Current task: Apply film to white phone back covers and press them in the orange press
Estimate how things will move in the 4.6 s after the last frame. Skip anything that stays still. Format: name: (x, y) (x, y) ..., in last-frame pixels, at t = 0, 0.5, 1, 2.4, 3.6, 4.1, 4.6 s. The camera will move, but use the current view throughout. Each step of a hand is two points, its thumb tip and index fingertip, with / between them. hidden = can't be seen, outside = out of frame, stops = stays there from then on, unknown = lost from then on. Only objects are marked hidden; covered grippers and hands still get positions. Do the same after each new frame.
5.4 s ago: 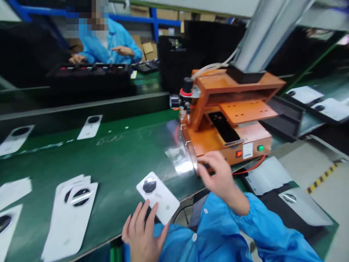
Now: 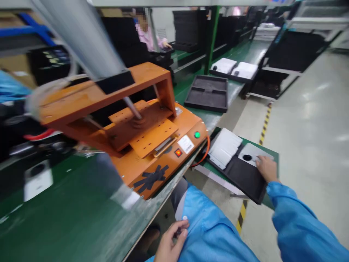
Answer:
white phone back cover: (255, 156) hidden hidden (240, 166) stops
white phone back cover: (38, 180) (38, 180) (28, 172) (38, 255) stops
small clear film piece: hidden hidden hidden hidden hidden (116, 237) (107, 238)
left hand: (189, 232)/(191, 223) (63, 178)/(62, 175) (43, 165)/(34, 167) outside/(109, 246) (128, 256)/(110, 230) (1, 201)/outside outside

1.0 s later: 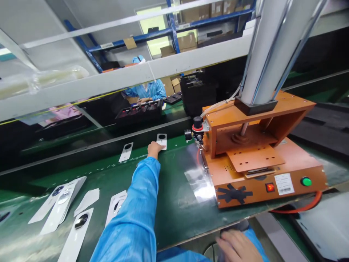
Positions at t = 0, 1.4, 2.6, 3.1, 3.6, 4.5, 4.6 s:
white phone back cover: (161, 142) (147, 190) stops
white phone back cover: (126, 152) (126, 152) (126, 152) (137, 145) (141, 144) (154, 243) (157, 239)
small clear film piece: hidden hidden hidden (188, 220) (183, 215) (175, 207) (174, 207)
left hand: (163, 140)/(159, 139) (177, 236)/(180, 221) (190, 244)/(183, 209) (147, 150)/(144, 150) (144, 143)/(141, 142) outside/(175, 232) outside/(180, 234)
right hand: (222, 243)/(208, 234) (198, 232)/(191, 218) (196, 225)/(192, 225) (200, 219)/(197, 220) unknown

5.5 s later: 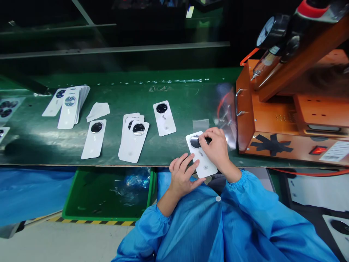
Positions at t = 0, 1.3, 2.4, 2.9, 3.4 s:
white phone back cover: hidden (332, 110) (307, 158) (251, 198) (270, 186)
white phone back cover: (201, 154) (223, 161) outside outside outside
left hand: (203, 179)/(198, 162) (208, 183)/(205, 167) (322, 158)/(303, 155) (255, 198)/(246, 198) (265, 188)/(262, 191)
right hand: (202, 136)/(201, 140) (215, 180)/(208, 170) (338, 130)/(322, 122) (328, 126)/(314, 123) (329, 149)/(342, 135)

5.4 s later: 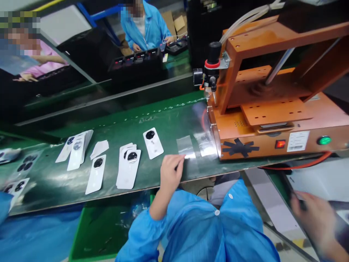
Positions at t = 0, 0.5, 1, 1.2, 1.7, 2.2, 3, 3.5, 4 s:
white phone back cover: (153, 143) (153, 143) (153, 143) (153, 143) (152, 142) (175, 164) stops
small clear film piece: hidden hidden hidden hidden (189, 164) (174, 143) (162, 156) stops
left hand: (186, 163)/(189, 158) (184, 155)/(183, 150) (182, 154)/(182, 151) (184, 155)/(183, 147) (169, 153)/(161, 141) (189, 188)/(182, 173) (184, 181)/(176, 169) stops

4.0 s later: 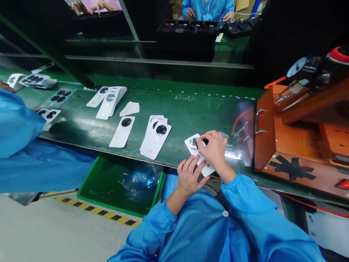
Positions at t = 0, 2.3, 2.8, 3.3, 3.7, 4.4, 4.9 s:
white phone back cover: (200, 154) (226, 171) (335, 231) outside outside outside (340, 148)
white phone back cover: hidden hidden hidden hidden outside outside (336, 228)
right hand: (199, 139)/(200, 140) (260, 218)/(252, 203) outside outside outside outside outside

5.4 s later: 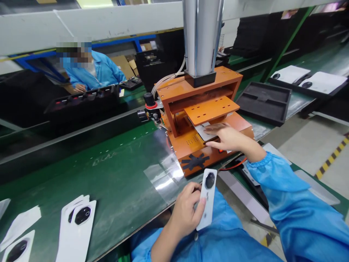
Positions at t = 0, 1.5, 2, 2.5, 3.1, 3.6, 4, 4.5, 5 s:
white phone back cover: (207, 199) (308, 190) (306, 190) (276, 188) hidden hidden hidden hidden hidden
small clear film piece: hidden hidden hidden hidden (149, 175) (143, 179) (152, 180) (140, 178) (143, 176)
right hand: (207, 142)/(203, 132) (303, 188)/(306, 193) (301, 195)/(304, 192) (243, 185)/(244, 177) (151, 173)/(149, 175) (146, 179)/(146, 178) (156, 176)/(155, 176) (143, 177)/(142, 175) (145, 176)/(146, 175)

